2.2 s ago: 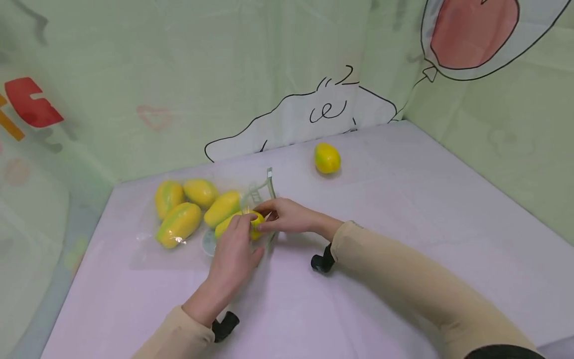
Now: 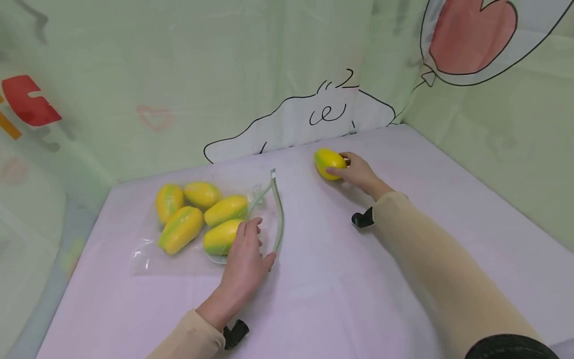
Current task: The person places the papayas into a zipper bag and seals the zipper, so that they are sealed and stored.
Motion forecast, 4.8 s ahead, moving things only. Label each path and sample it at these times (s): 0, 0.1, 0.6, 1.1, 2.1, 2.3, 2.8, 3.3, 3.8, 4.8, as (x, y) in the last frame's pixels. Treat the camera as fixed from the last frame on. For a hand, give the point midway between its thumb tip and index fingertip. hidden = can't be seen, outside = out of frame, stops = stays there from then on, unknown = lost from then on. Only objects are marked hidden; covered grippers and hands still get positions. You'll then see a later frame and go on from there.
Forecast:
clear plastic zipper bag: (208, 221) (209, 221) (213, 222) (214, 223) (217, 224) (218, 223) (217, 226) (219, 229) (218, 230) (225, 218)
yellow-green papaya: (330, 164) (332, 165) (340, 169) (315, 182) (284, 205) (281, 206) (267, 201) stops
left hand: (281, 237) (282, 237) (288, 235) (290, 232) (297, 230) (298, 231) (299, 230) (303, 230) (304, 234) (284, 183)
right hand: (347, 162) (350, 163) (361, 169) (339, 182) (304, 206) (300, 209) (295, 211) (304, 213) (330, 188) (329, 175)

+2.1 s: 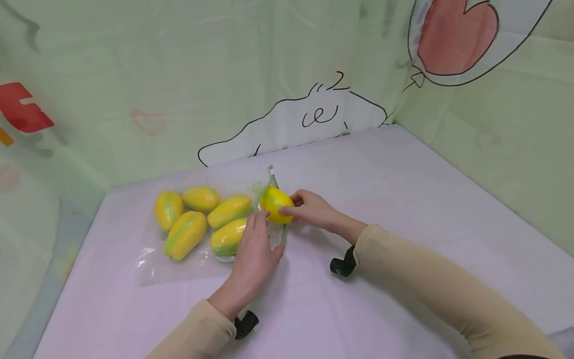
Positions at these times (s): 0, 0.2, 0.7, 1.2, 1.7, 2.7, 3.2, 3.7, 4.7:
clear plastic zipper bag: (211, 225) (211, 225) (211, 227) (213, 231) (212, 231) (219, 219) (219, 219) (224, 216) (223, 218)
yellow-green papaya: (277, 205) (274, 207) (260, 203) stops
left hand: (290, 230) (291, 231) (292, 230) (296, 230) (297, 234) (277, 184) (283, 169) stops
right hand: (298, 206) (293, 209) (288, 211) (298, 213) (322, 188) (322, 175) (307, 171) (287, 172) (287, 174)

